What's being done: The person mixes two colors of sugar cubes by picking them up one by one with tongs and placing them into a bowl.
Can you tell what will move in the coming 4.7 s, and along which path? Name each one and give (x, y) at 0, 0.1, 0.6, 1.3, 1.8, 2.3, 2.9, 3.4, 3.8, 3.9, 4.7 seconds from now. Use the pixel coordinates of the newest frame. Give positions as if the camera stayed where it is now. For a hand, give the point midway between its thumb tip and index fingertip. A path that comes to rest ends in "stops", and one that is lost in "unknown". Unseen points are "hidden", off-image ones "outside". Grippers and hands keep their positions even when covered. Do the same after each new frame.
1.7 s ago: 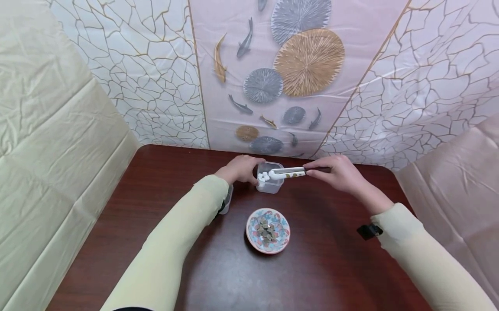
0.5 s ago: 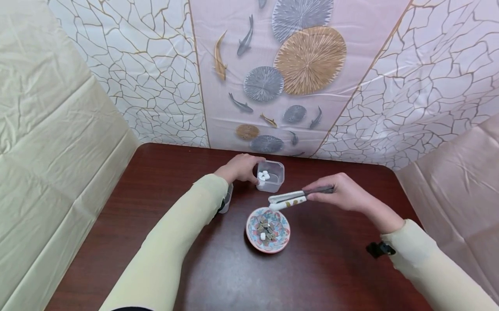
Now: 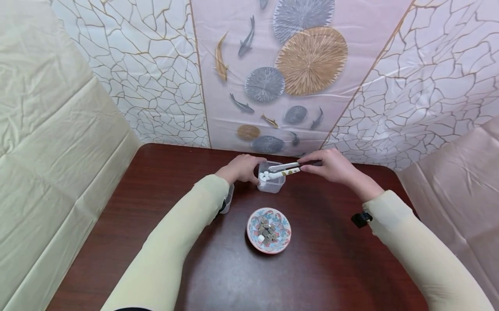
white and grey tongs: (292, 168) (290, 167) (284, 172) (284, 174) (284, 174) (284, 170) (283, 169) (281, 168) (281, 167) (281, 167) (290, 168)
right hand: (304, 166) (301, 165) (293, 169) (291, 173) (292, 172) (294, 169) (292, 167) (290, 165) (290, 164) (289, 163) (301, 165)

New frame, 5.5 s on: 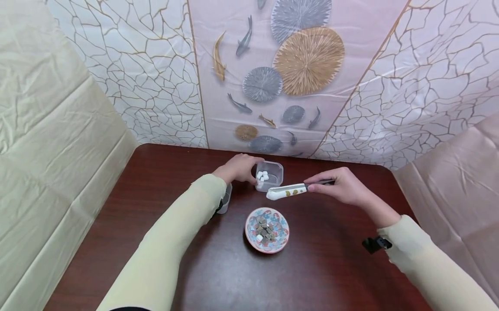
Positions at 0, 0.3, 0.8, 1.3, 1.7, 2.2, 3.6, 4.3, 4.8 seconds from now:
white and grey tongs: (297, 188) (295, 202) (296, 191) (289, 166) (283, 171) (279, 173) (295, 181) (293, 207) (294, 209)
white sugar cube: (270, 194) (268, 210) (269, 224) stops
white sugar cube: hidden hidden hidden hidden hidden hidden (269, 185) (267, 215) (259, 220)
right hand: (311, 186) (308, 199) (309, 188) (301, 165) (292, 169) (286, 171) (309, 177) (305, 203) (305, 205)

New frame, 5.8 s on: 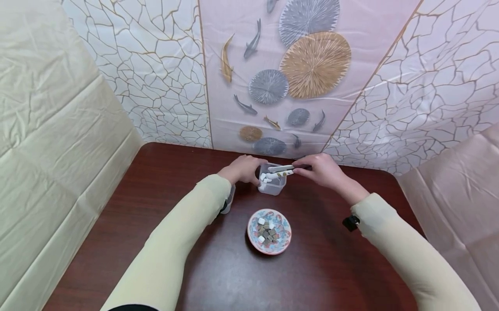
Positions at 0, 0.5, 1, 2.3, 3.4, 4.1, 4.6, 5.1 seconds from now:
white and grey tongs: (288, 169) (281, 171) (281, 170) (283, 168) (282, 172) (283, 173) (282, 172) (279, 174)
right hand: (298, 168) (290, 168) (289, 168) (293, 167) (293, 172) stops

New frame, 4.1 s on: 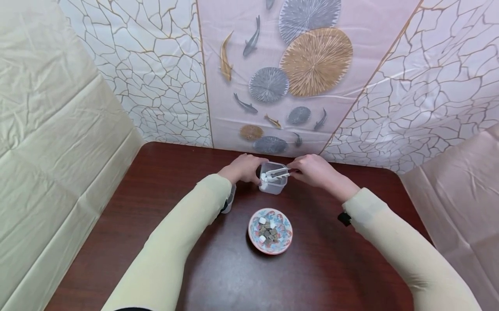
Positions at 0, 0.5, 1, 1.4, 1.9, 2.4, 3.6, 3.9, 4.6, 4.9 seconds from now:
white and grey tongs: (284, 172) (283, 171) (280, 173) (280, 174) (283, 171) (284, 169) (288, 167) (295, 167) (300, 202) (297, 208)
white sugar cube: hidden hidden hidden hidden hidden hidden (267, 172) (271, 170) (272, 207) (268, 219)
right hand: (294, 171) (291, 171) (291, 172) (291, 173) (293, 171) (293, 168) (297, 166) (306, 166) (314, 198) (308, 204)

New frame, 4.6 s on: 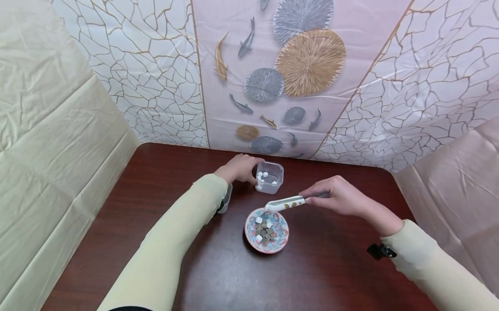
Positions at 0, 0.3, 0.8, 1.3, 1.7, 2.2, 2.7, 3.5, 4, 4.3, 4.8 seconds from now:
white and grey tongs: (296, 201) (293, 207) (290, 175) (285, 168) (283, 169) (280, 171) (281, 171) (282, 169) (291, 170) (295, 179) (293, 202)
white sugar cube: (268, 206) (264, 219) (264, 224) stops
white sugar cube: hidden hidden hidden hidden hidden hidden hidden (264, 174) (268, 172) (269, 182) (268, 209)
right hand: (309, 197) (304, 203) (302, 174) (295, 166) (292, 168) (289, 170) (289, 170) (290, 167) (302, 167) (307, 177) (304, 199)

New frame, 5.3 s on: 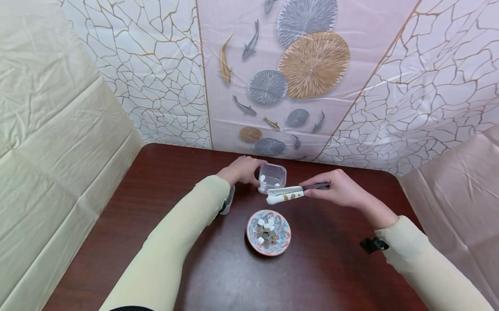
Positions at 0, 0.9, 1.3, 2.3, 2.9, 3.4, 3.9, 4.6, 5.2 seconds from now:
white and grey tongs: (296, 192) (285, 170) (282, 171) (281, 170) (288, 169) (298, 177) (297, 202) (297, 192) (287, 169)
white sugar cube: hidden hidden hidden hidden (266, 174) (270, 182) (268, 208) (272, 246) (272, 246)
right hand: (308, 190) (294, 169) (289, 170) (288, 169) (298, 167) (312, 176) (309, 198) (308, 189) (297, 167)

